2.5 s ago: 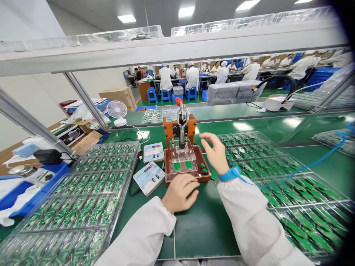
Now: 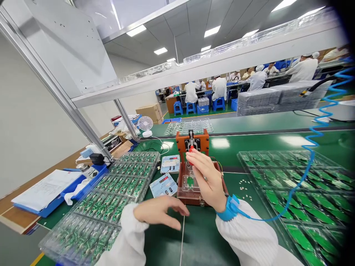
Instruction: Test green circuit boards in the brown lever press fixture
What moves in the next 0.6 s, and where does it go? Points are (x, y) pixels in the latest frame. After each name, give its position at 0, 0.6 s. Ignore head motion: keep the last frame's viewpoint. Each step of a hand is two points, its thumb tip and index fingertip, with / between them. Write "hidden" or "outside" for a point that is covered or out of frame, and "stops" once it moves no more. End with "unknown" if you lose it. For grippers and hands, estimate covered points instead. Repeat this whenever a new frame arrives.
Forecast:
left hand: (185, 232)/(192, 217) (172, 192)/(173, 168)

